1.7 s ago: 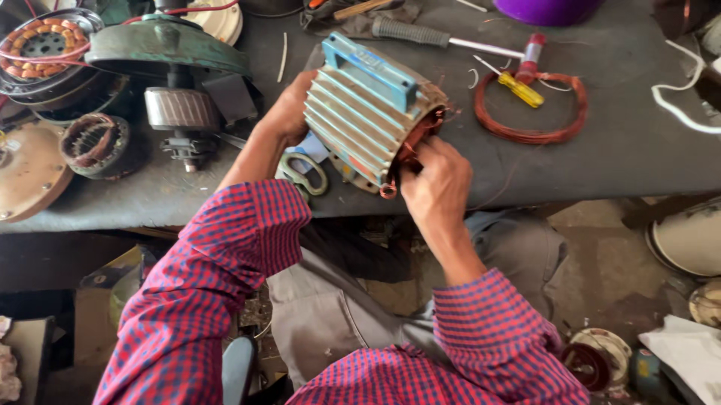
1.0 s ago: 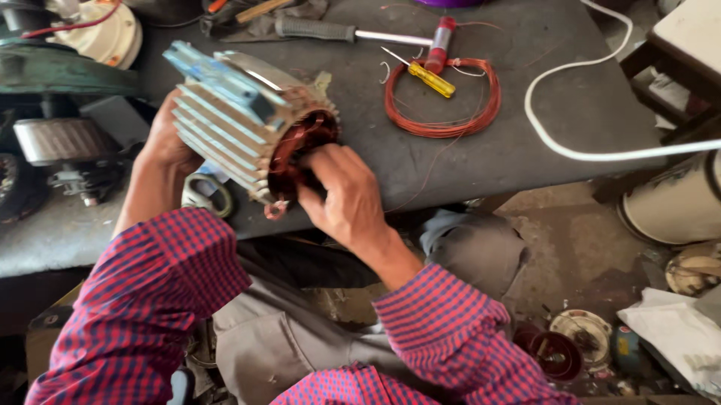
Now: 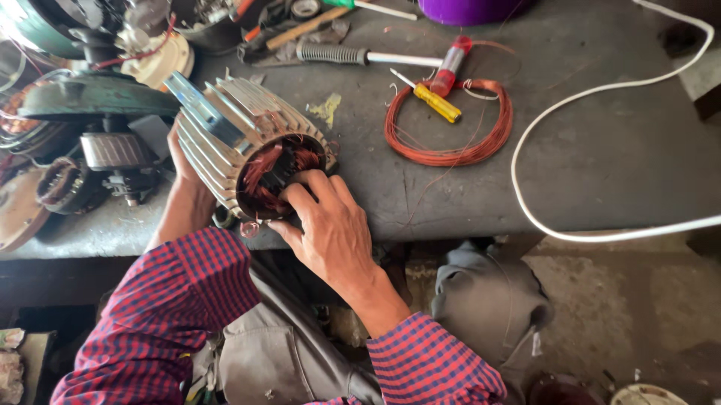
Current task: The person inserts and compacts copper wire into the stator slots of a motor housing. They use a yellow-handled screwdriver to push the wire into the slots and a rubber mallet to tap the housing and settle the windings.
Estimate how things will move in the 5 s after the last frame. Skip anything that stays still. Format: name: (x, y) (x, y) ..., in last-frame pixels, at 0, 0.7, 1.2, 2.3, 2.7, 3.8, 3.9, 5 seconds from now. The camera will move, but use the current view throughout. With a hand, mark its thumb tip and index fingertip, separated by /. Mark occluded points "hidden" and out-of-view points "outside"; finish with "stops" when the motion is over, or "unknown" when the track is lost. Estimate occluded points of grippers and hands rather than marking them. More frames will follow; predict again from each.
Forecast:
finned motor housing with copper windings: (250, 149) (251, 143) (269, 140) (301, 144) (323, 147) (331, 146) (320, 146) (285, 152)
left hand: (183, 114)/(213, 103) (179, 105)/(206, 95) (205, 111)/(234, 104) (256, 134)/(276, 106) (269, 151)/(304, 118) (302, 126)/(310, 105) (295, 126)/(302, 107) (250, 123)/(262, 122)
right hand: (277, 228)/(288, 197) (274, 220)/(286, 192) (289, 218)/(305, 197) (327, 205)/(331, 183) (344, 202)/(342, 186) (357, 201)/(359, 186) (350, 204)/(353, 190) (317, 212)/(316, 185)

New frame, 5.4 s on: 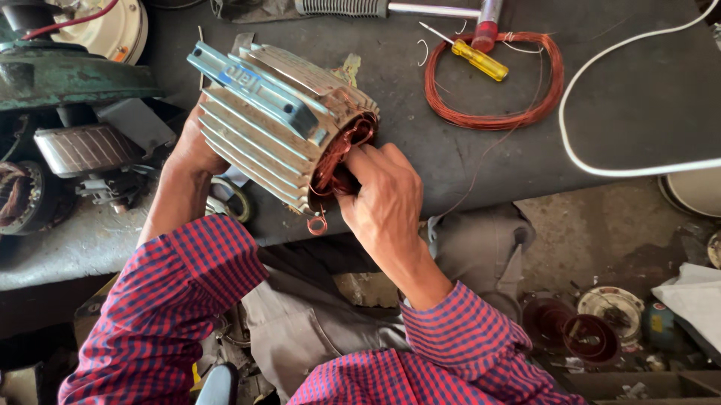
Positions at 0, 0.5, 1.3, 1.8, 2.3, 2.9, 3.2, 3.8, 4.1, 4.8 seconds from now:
finned motor housing with copper windings: (287, 124) (283, 123) (281, 129) (288, 134) (268, 144) (303, 128) (304, 131) (283, 125) stops
yellow-handled screwdriver: (472, 55) (472, 55) (472, 55) (472, 55) (472, 55) (472, 55) (466, 48) (461, 148) (408, 197) (387, 202)
left hand: (238, 95)/(248, 84) (239, 102)/(250, 99) (251, 118)/(204, 38) (262, 90)/(226, 22) (204, 131)/(159, 55) (323, 51)/outside (318, 76)/outside (356, 185)/(217, 157) (337, 188)/(207, 169) (340, 192)/(220, 163)
right hand: (336, 178)/(340, 167) (336, 188)/(332, 168) (332, 204)/(335, 169) (361, 198)/(354, 171) (336, 200)/(333, 184) (407, 139)/(404, 112) (475, 61)/(471, 34) (432, 149)/(454, 134) (367, 201)/(394, 190) (355, 200)/(374, 201)

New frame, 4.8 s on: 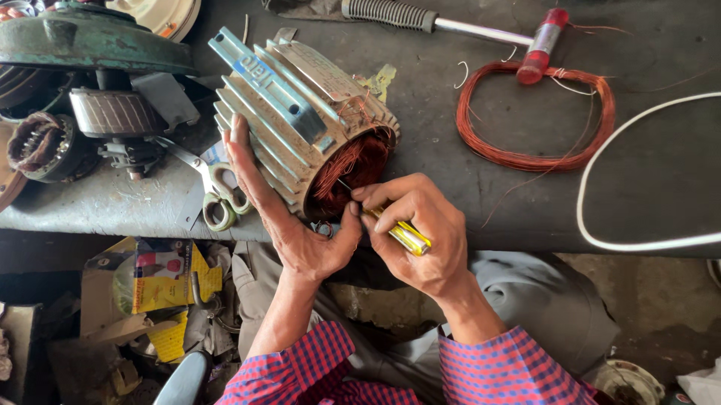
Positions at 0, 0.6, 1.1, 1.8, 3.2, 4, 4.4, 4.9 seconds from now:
left hand: (351, 202)/(233, 151) (352, 202)/(239, 144) (352, 204)/(245, 148) (351, 195)/(254, 141) (352, 201)/(254, 145) (354, 199)/(254, 142) (356, 200)/(257, 140) (361, 199)/(261, 144)

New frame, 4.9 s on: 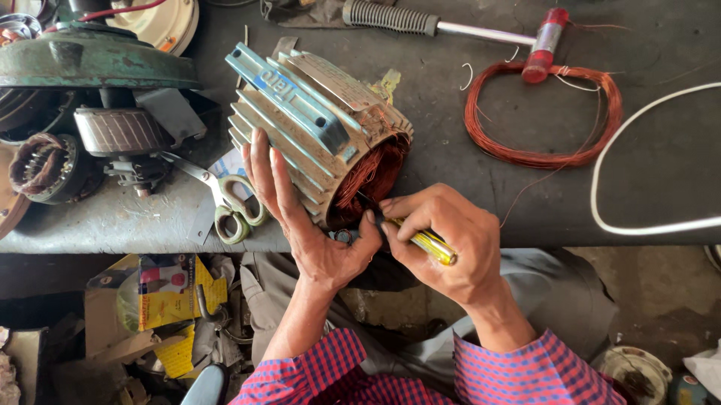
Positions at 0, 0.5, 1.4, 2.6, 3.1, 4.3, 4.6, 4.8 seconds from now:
yellow-handled screwdriver: (417, 236) (419, 235) (417, 234) (417, 228) (427, 211) (414, 176) (418, 179) (425, 178)
right hand: (384, 224)/(405, 227) (381, 221)/(405, 225) (380, 223)/(405, 227) (383, 218)/(406, 222) (391, 208)/(411, 206) (391, 176)/(430, 162) (393, 179)/(432, 167) (399, 178)/(439, 164)

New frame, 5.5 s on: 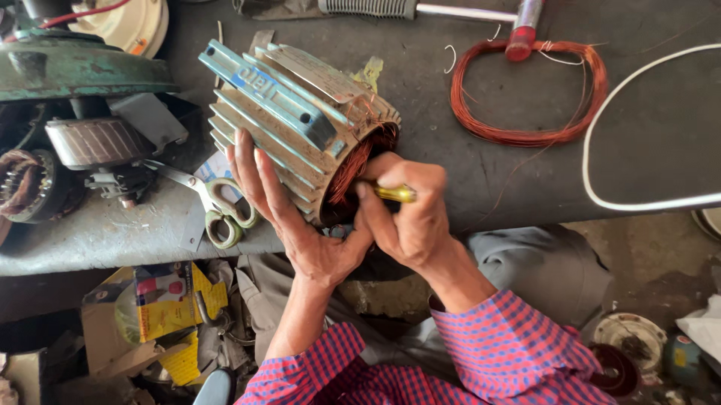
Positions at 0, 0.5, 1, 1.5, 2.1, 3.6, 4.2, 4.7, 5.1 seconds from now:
yellow-handled screwdriver: (385, 191) (435, 169) (414, 172) (410, 172) (417, 169) (516, 165) (413, 118) stops
right hand: (366, 183)/(396, 177) (408, 163)/(452, 150) (385, 172)/(431, 158) (378, 174)/(426, 159) (386, 167)/(428, 157) (479, 152)/(524, 141) (397, 168)/(385, 161) (359, 194)/(347, 178) (399, 159)/(389, 140)

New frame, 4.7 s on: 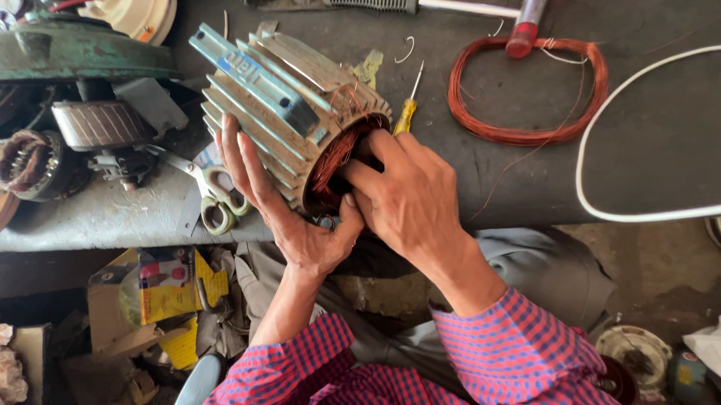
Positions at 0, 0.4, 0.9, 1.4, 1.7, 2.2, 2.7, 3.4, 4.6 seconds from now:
finned motor housing with copper windings: (295, 118) (291, 119) (255, 83) (276, 93) (283, 95) (287, 98) (299, 112) (303, 114) (308, 90)
red-headed mallet with grey grip: (443, 4) (443, 4) (443, 4) (443, 4) (443, 4) (443, 4) (443, 4) (443, 4) outside
left hand: (351, 189)/(242, 143) (326, 182)/(225, 132) (248, 123)/(161, 35) (278, 149)/(192, 61) (284, 157)/(204, 67) (287, 164)/(209, 75) (336, 182)/(226, 101) (346, 189)/(239, 107) (349, 157)/(251, 67)
right hand: (356, 189)/(344, 172) (397, 155)/(387, 135) (330, 116)/(326, 44) (356, 133)/(348, 60) (361, 138)/(351, 60) (365, 142)/(352, 63) (400, 123)/(371, 83) (420, 90)/(397, 58) outside

